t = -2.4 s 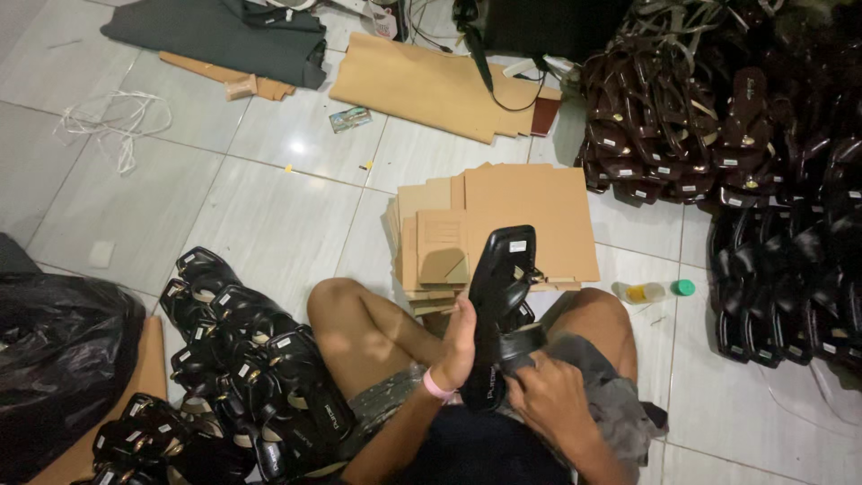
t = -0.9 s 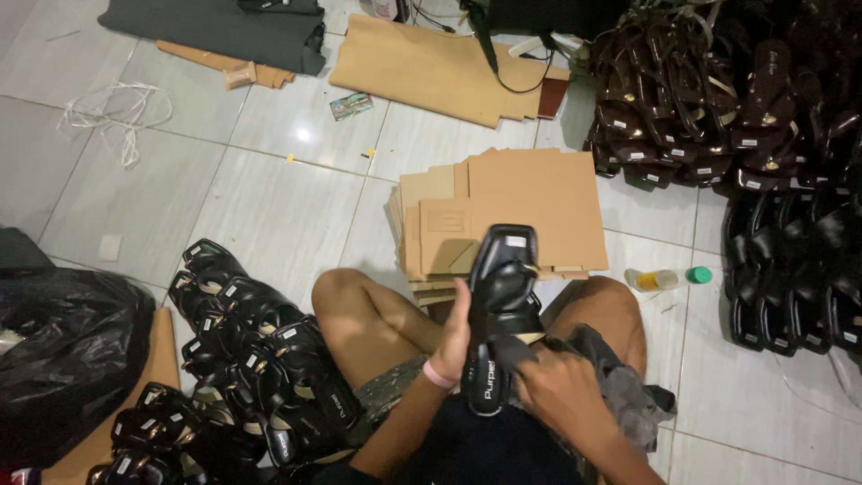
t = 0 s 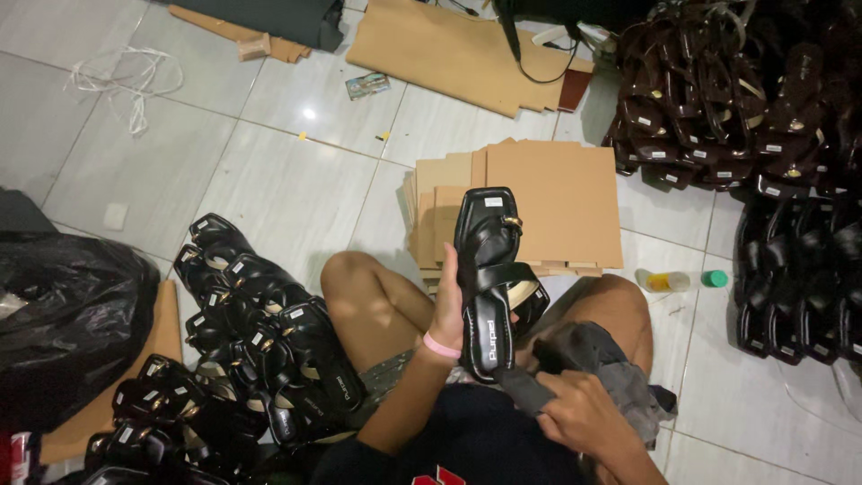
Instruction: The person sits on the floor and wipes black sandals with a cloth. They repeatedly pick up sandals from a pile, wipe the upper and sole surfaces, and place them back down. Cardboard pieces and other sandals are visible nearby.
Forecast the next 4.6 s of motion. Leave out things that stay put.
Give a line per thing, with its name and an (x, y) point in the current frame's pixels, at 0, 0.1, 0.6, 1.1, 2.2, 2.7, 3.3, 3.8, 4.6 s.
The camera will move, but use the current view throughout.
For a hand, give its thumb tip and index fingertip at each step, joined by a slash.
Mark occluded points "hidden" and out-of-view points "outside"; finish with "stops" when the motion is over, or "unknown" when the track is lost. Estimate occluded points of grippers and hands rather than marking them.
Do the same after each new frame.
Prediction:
black sandal with gold ornament: (489, 283) (488, 277) (485, 276) (489, 281) (498, 304) (511, 306) (525, 322) (524, 327) (526, 317)
gray wiping cloth: (595, 373) (595, 372) (586, 359) (590, 367) (551, 344) (554, 349) (560, 359) (577, 351) (562, 350)
left hand: (443, 243)/(508, 256) (441, 244)/(512, 261) (440, 257)/(493, 258) (443, 251)/(501, 252) (472, 283)/(490, 256) (477, 332)/(506, 265) (522, 381)/(520, 277) (521, 384)/(525, 287) (518, 381)/(528, 285)
right hand: (539, 418)/(543, 407) (535, 420)/(545, 409) (527, 387)/(535, 381) (530, 415)/(542, 411) (532, 358)/(543, 344) (534, 390)/(544, 366) (559, 394)/(572, 383) (554, 359)/(549, 338) (555, 378)/(551, 355)

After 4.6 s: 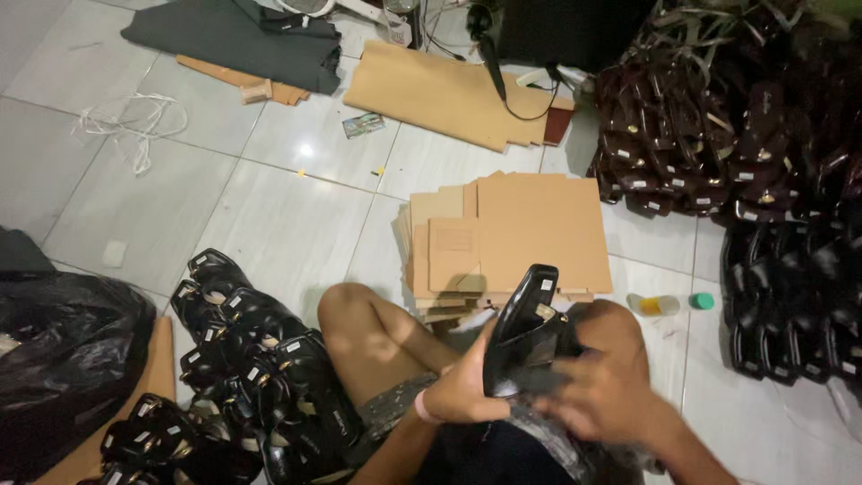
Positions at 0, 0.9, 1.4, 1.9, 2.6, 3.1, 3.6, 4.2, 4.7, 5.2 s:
black sandal with gold ornament: (517, 345) (522, 359) (527, 359) (525, 357) (508, 342) (511, 336) (498, 332) (497, 328) (480, 306) (479, 311)
gray wiping cloth: (552, 377) (584, 360) (580, 375) (560, 382) (578, 372) (609, 397) (600, 400) (604, 405) (590, 402) (594, 402)
left hand: (512, 410)/(517, 314) (510, 423)/(511, 310) (526, 404)/(517, 311) (515, 410)/(521, 318) (499, 385)/(501, 324) (511, 385)/(500, 312) (486, 347)/(486, 301) (487, 361)/(480, 307) (478, 335)/(473, 284) (473, 360)/(443, 301)
right hand: (547, 405)/(542, 382) (574, 360)/(584, 341) (568, 395)/(578, 379) (540, 434)/(556, 415) (558, 396)/(570, 367) (536, 367)/(537, 358) (522, 389)/(527, 400) (502, 397)/(519, 373) (498, 457)/(505, 428) (495, 457)/(506, 432)

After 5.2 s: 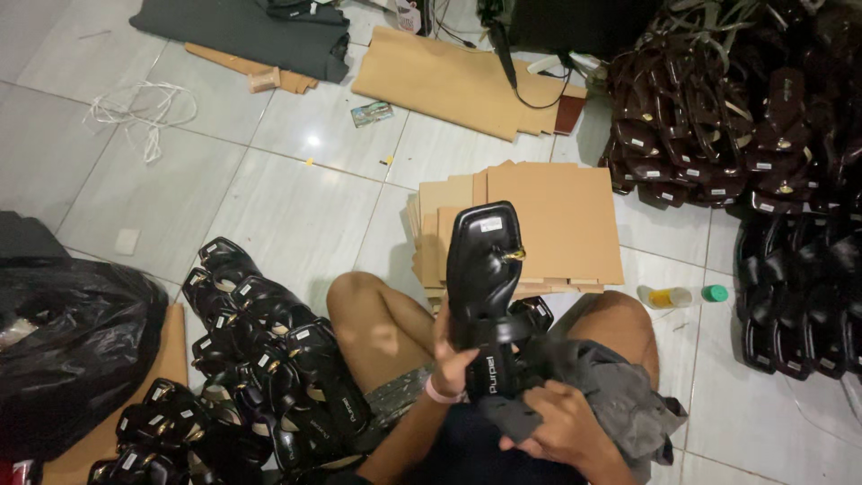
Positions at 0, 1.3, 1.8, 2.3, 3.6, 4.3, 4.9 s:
black sandal with gold ornament: (488, 299) (519, 334) (511, 343) (507, 357) (320, 294) (319, 324) (319, 324)
black sandal with gold ornament: (532, 319) (532, 319) (532, 319) (532, 319) (532, 319) (532, 319) (495, 342)
gray wiping cloth: (602, 391) (583, 347) (601, 351) (612, 364) (587, 363) (636, 374) (633, 368)
left hand: (481, 348)/(451, 289) (519, 387)/(503, 310) (489, 382)/(496, 313) (457, 375)/(507, 330) (336, 293)/(308, 270) (429, 333)/(410, 304) (509, 361)/(508, 338)
right hand: (502, 443)/(513, 419) (574, 364)/(577, 332) (592, 333)/(598, 312) (574, 363)/(606, 338) (596, 316)/(606, 315) (690, 310)/(728, 321) (692, 283)/(703, 296)

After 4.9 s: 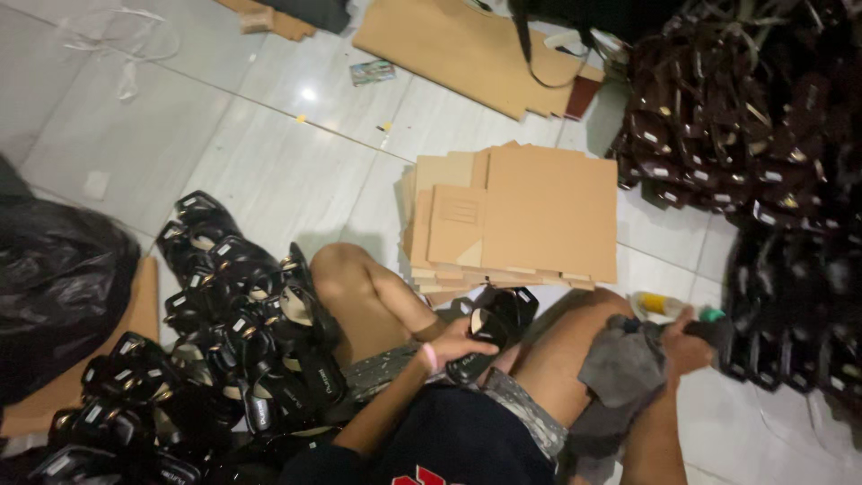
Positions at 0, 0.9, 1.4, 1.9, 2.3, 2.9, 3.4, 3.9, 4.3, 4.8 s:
black sandal with gold ornament: (490, 334) (469, 288) (467, 282) (493, 280) (490, 279) (478, 275) (481, 280) (479, 277) (470, 281) (479, 271)
gray wiping cloth: (622, 370) (651, 371) (634, 367) (558, 350) (580, 382) (574, 372) (565, 371) (572, 379) (564, 381) (564, 381)
small bottle of yellow liquid: (660, 304) (737, 320) (656, 301) stops
left hand: (499, 351)/(501, 327) (423, 289)/(484, 287) (435, 295)/(458, 265) (448, 283)/(488, 266) (449, 281)/(482, 268) (446, 294)/(462, 266) (454, 295)/(461, 262) (452, 286)/(463, 261) (444, 285)/(463, 269) (456, 283)/(472, 263)
right hand: (696, 292)/(704, 307) (796, 346)/(789, 364) (694, 309)/(702, 315) (524, 370)/(534, 347) (520, 416)/(540, 404) (504, 401)/(532, 391) (512, 392)/(532, 386) (503, 409)/(519, 395) (527, 430)/(543, 410) (498, 421)/(520, 400)

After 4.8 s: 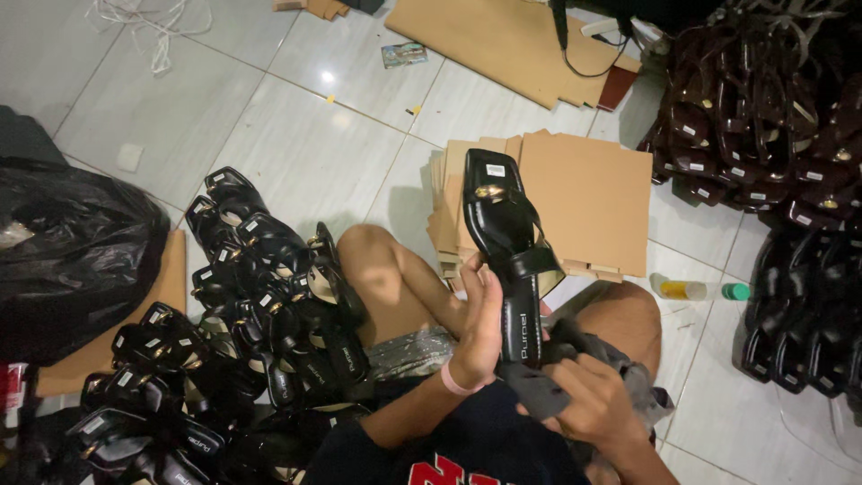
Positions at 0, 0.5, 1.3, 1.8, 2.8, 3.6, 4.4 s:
black sandal with gold ornament: (509, 256) (504, 259) (498, 269) (502, 264) (524, 233) (538, 247) (531, 236)
gray wiping cloth: (590, 370) (590, 372) (586, 382) (592, 379) (613, 381) (621, 382) (621, 372)
left hand: (486, 267)/(501, 248) (479, 268)/(496, 253) (481, 269)/(495, 265) (481, 264)/(508, 266) (526, 231)/(531, 238) (540, 249)/(533, 240) (533, 248)/(529, 230)
right hand: (520, 407)/(544, 388) (525, 409)/(549, 398) (538, 408)/(550, 396) (531, 403)/(549, 394) (531, 336)/(544, 338) (543, 353)/(552, 348) (543, 364)/(553, 356)

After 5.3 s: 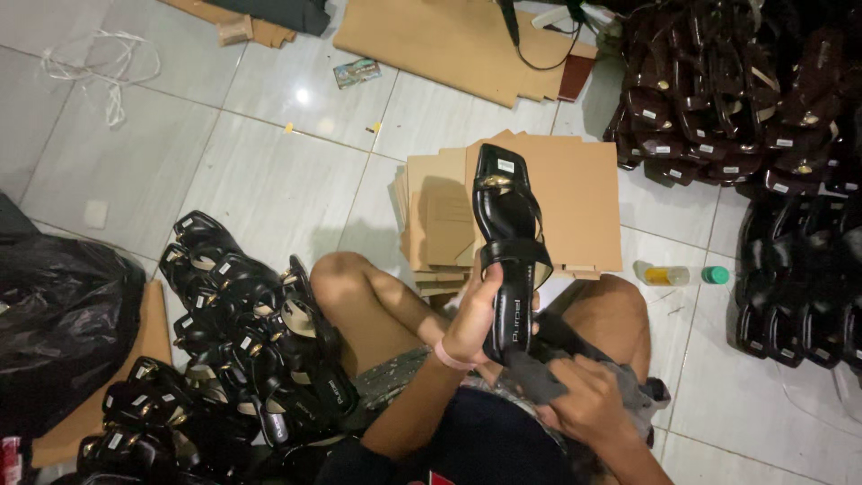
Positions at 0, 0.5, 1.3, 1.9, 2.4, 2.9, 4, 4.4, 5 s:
black sandal with gold ornament: (509, 252) (496, 252) (478, 259) (473, 259) (471, 266) (483, 268) (477, 260) (490, 258) (509, 262)
gray wiping cloth: (582, 375) (586, 377) (584, 376) (585, 371) (581, 374) (582, 379) (568, 377) (607, 369) (635, 373)
left hand: (490, 261)/(516, 254) (491, 263)/(497, 245) (480, 263)/(480, 253) (471, 262)/(477, 250) (468, 269)/(480, 264) (474, 273)/(494, 267) (459, 268)/(511, 270) (469, 267)/(525, 261) (505, 273)/(541, 260)
right hand: (526, 396)/(541, 387) (527, 403)/(540, 387) (520, 394)/(543, 389) (534, 383)/(556, 384) (527, 401)/(544, 386) (538, 401)/(550, 388) (540, 390)/(553, 380) (665, 318)/(668, 313) (682, 282)/(711, 288)

